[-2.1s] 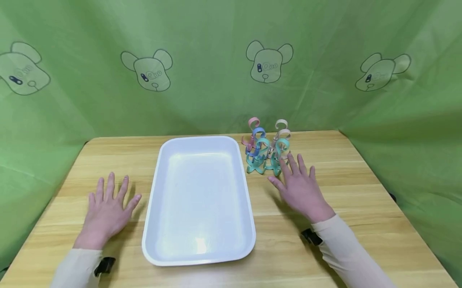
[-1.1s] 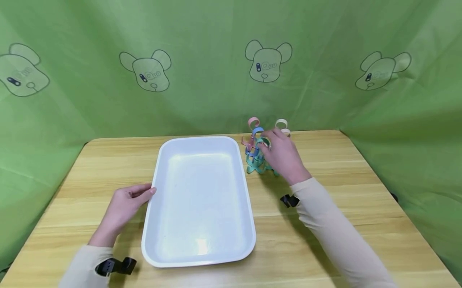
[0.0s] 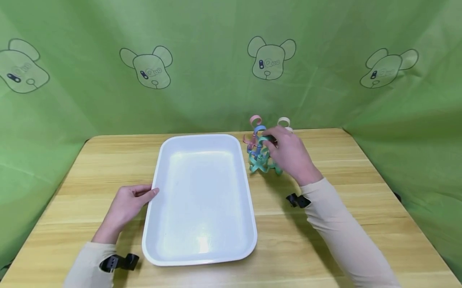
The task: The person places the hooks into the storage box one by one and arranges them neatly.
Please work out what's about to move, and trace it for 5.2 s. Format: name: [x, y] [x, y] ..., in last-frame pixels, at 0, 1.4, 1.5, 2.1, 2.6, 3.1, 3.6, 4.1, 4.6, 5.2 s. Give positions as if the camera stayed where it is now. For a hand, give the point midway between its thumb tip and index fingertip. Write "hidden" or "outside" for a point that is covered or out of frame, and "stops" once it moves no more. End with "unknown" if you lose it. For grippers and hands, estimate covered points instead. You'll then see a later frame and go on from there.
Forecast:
mint green four-prong hook: [261, 156] [214, 148] [210, 149] [192, 156] [187, 158] stops
right hand: [275, 139] [220, 130] [216, 132] [200, 140] [195, 142] [196, 140] [211, 131] [243, 127] [277, 129] [298, 137]

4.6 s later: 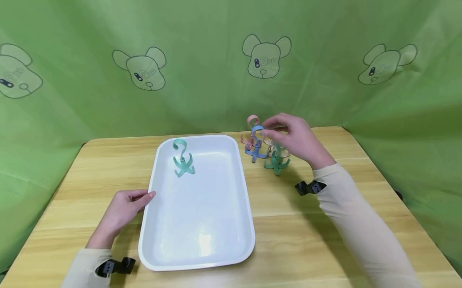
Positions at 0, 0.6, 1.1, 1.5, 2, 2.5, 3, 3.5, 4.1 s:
mint green four-prong hook: [278, 158] [278, 158] [278, 157] [278, 156] [279, 156] [278, 156] [275, 154] [266, 150] [243, 146]
right hand: [273, 129] [296, 136] [295, 142] [292, 139] [293, 139] [292, 139] [288, 138] [279, 132] [252, 128]

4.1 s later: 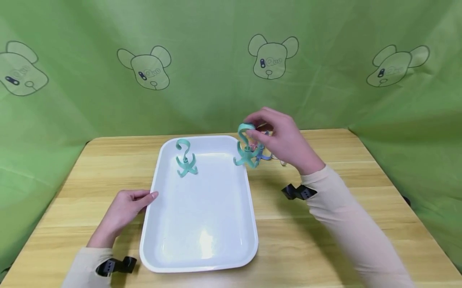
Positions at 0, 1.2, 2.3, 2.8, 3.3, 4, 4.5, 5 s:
mint green four-prong hook: [248, 148] [219, 154] [219, 158] stops
right hand: [256, 130] [230, 137] [234, 138] [245, 136] [268, 130] [293, 126] [302, 128] [303, 130]

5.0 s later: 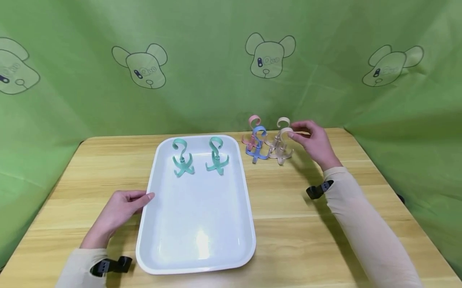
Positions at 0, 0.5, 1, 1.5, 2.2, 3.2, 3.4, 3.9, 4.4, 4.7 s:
beige four-prong hook: [281, 146] [280, 146] [282, 147] [287, 147] [282, 150] [246, 155] [236, 157] [210, 162] [194, 175] [190, 178]
right hand: [300, 130] [297, 131] [299, 131] [303, 129] [297, 131] [255, 134] [242, 136] [218, 142] [199, 154] [196, 161]

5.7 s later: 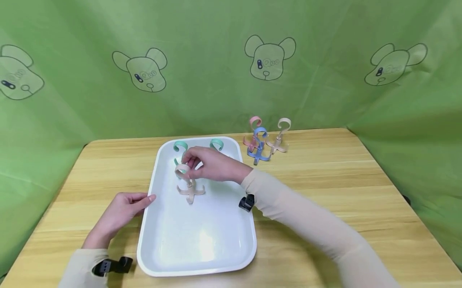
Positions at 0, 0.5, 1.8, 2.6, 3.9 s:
right hand: [197, 170] [212, 162] [267, 134] [268, 130] [274, 135]

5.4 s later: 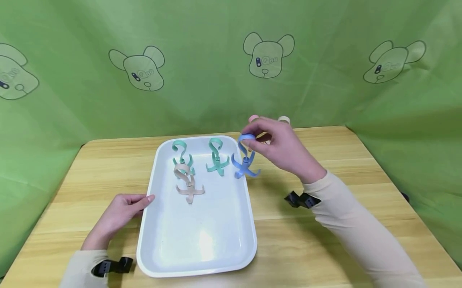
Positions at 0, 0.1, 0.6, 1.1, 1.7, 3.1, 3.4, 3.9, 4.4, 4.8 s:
blue four-prong hook: [245, 158] [242, 160] [227, 170] [224, 174] [221, 180] stops
right hand: [253, 140] [250, 142] [234, 151] [230, 156] [228, 166] [235, 155] [246, 149] [256, 137] [261, 128] [259, 121]

